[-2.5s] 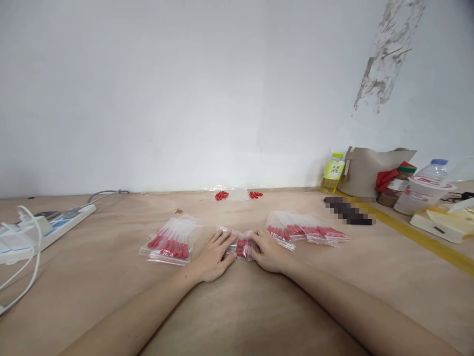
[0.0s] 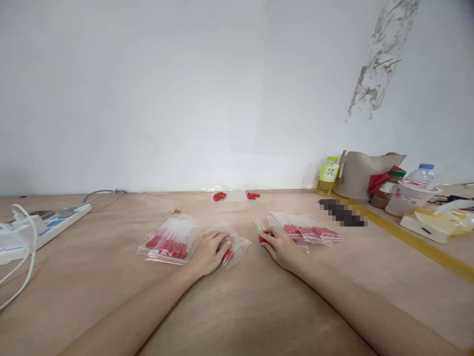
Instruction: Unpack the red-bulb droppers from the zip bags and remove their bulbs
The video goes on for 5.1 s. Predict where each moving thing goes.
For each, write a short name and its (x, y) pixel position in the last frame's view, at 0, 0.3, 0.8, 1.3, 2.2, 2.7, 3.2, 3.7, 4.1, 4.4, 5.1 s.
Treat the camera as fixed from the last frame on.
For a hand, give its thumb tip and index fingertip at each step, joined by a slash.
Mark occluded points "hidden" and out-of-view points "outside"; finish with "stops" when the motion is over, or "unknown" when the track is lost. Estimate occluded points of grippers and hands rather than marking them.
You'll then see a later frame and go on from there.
bunch of red-bulb droppers: hidden hidden hidden hidden hidden hidden hidden (235, 254) (234, 253) (239, 252) (253, 231)
left hand: (230, 241)/(232, 237) (232, 242)/(235, 240) (235, 246)/(237, 239) (234, 246)/(237, 238) (232, 245)/(235, 234) (233, 247)/(236, 240) (228, 241)/(232, 236) (229, 256)/(238, 249) (233, 257)/(240, 247) (236, 263)/(240, 242) (238, 263)/(234, 237)
right hand: (265, 241)/(258, 238) (265, 242)/(259, 235) (263, 241)/(259, 237) (272, 234)/(271, 233) (265, 239)/(264, 231) (266, 238)/(264, 238) (254, 235)/(254, 237) (242, 263)/(242, 256) (242, 260)/(243, 255) (247, 259)/(243, 253) (259, 224)/(262, 224)

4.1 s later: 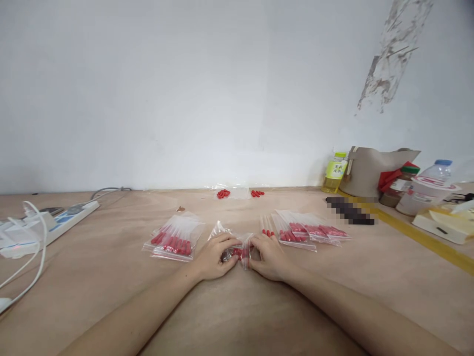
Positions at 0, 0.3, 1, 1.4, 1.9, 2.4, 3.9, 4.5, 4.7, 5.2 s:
clear zip bag: (233, 246) (234, 246) (234, 244) (233, 245) (233, 248) (225, 254) (175, 230) stops
clear zip bag: (176, 237) (176, 237) (176, 237) (176, 237) (176, 237) (176, 237) (183, 242) (227, 237) (229, 237) (232, 234)
bunch of red-bulb droppers: (238, 251) (243, 250) (257, 229) (275, 217) (274, 230) (275, 230) (276, 232) (276, 232) (276, 232) hidden
left hand: (237, 255)/(244, 245) (240, 261)/(244, 239) (242, 260)/(238, 234) (239, 246)/(242, 230) (240, 252)/(245, 238) (227, 241)/(223, 229) (177, 255)/(190, 256) (239, 252)/(244, 255) (239, 253)/(244, 250) (244, 250)/(243, 251)
right hand: (245, 258)/(247, 253) (251, 256)/(247, 251) (264, 222)/(267, 222) (281, 223)/(274, 220) (272, 233)/(266, 234) (270, 242)/(264, 233) (272, 240)/(272, 226) (269, 239)/(271, 227) (270, 236)/(271, 228) (257, 246)/(249, 245)

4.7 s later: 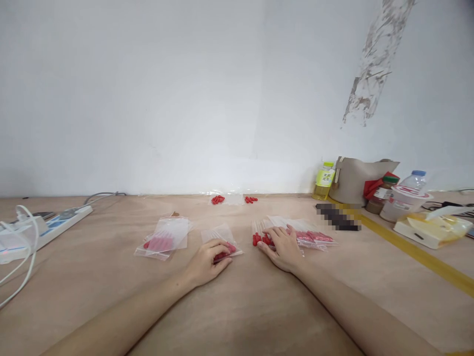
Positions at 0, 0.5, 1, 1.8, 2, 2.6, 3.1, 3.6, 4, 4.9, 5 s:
clear zip bag: (221, 242) (224, 240) (225, 241) (225, 240) (225, 239) (231, 246) (228, 257) (224, 255) (224, 256) (223, 259) (224, 260)
left hand: (230, 258)/(235, 255) (235, 255)/(234, 256) (235, 259)/(231, 257) (236, 251)/(241, 252) (235, 250)/(238, 255) (225, 245)/(231, 236) (229, 268)/(233, 247) (225, 263)/(226, 246) (224, 266)/(224, 247) (225, 269)/(226, 252) (224, 270)/(226, 253)
right hand: (261, 242)/(262, 234) (247, 251)/(240, 250) (245, 251)/(241, 254) (242, 249)/(238, 251) (243, 251)/(237, 253) (245, 255)/(248, 262) (247, 252)/(242, 253) (235, 263)/(233, 251) (232, 270)/(233, 253) (231, 267)/(229, 256) (233, 271)/(230, 261)

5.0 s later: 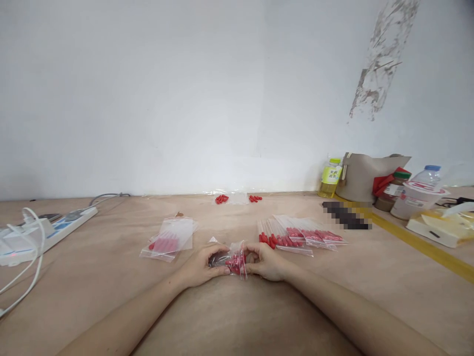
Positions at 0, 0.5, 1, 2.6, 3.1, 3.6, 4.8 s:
bunch of red-bulb droppers: (237, 258) (243, 253) (265, 230) (263, 235) stops
bunch of red-bulb droppers: hidden hidden (230, 262) (231, 262) (231, 262) (231, 262) (242, 267)
left hand: (231, 271)/(232, 253) (229, 268)/(231, 251) (229, 266)/(231, 251) (238, 224)/(236, 219) (258, 221)/(256, 220) (251, 226)/(245, 229) (231, 256)/(237, 244)
right hand: (240, 272)/(237, 261) (248, 260)/(245, 251) (276, 223)/(274, 220) (266, 231)/(266, 235) (267, 230)/(268, 233) (266, 232)/(267, 234) (241, 276)/(243, 271)

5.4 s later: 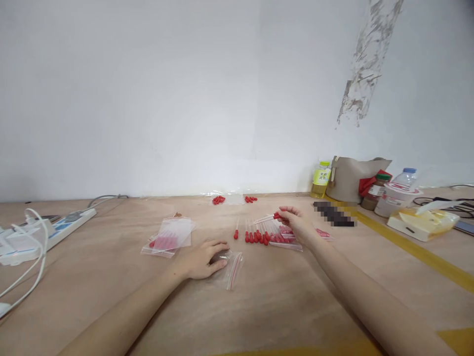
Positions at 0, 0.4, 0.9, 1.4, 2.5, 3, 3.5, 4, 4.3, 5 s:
clear zip bag: (172, 234) (172, 234) (172, 234) (172, 234) (172, 234) (150, 243) (126, 254) stops
clear zip bag: (224, 269) (226, 269) (226, 269) (226, 269) (213, 272) (177, 235) (126, 254) stops
clear zip bag of droppers: (166, 242) (166, 242) (166, 242) (166, 242) (166, 242) (166, 242) (166, 242) (186, 235) (222, 252) (224, 248)
bunch of red-bulb droppers: (271, 218) (260, 230) hidden hidden hidden hidden hidden hidden hidden hidden
left hand: (226, 262)/(231, 248) (237, 234)/(234, 232) (245, 234)/(244, 226) (237, 236)/(237, 235) (216, 245)/(212, 247) (170, 227)/(168, 229) (139, 231)/(142, 226) (189, 254)/(199, 247) (228, 270)/(234, 255) (231, 263)/(227, 270)
right hand: (278, 211)/(278, 209) (258, 225)/(251, 222) (252, 239)/(246, 234) (260, 233)/(258, 234) (255, 271)/(247, 253) (254, 266)/(248, 252) (255, 265)/(249, 252) (255, 264)/(249, 254) (255, 262)/(252, 260) (242, 259)/(238, 262)

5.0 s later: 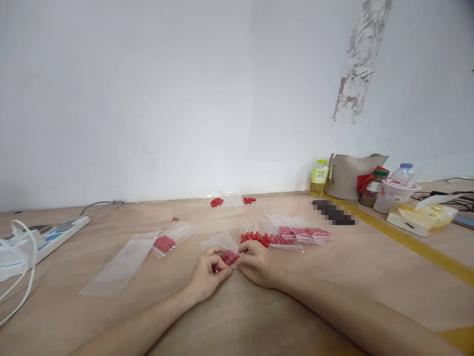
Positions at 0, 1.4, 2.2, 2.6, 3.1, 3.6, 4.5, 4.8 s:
clear zip bag of droppers: (223, 253) (228, 258) (232, 270) stops
bunch of red-bulb droppers: hidden hidden hidden hidden (238, 266) (245, 264) (249, 219) (242, 231)
left hand: (231, 268)/(227, 275) (225, 254)/(228, 253) (228, 280)/(232, 259) (229, 277)/(231, 260) (229, 276)/(231, 263) (230, 277)/(229, 266) (228, 284)/(234, 263) (225, 252)/(229, 247)
right hand: (242, 264)/(238, 267) (246, 273)/(243, 277) (249, 271)/(243, 265) (245, 278)/(237, 261) (244, 273)/(241, 265) (249, 274)/(243, 266) (248, 224)/(250, 222) (237, 237)/(235, 233)

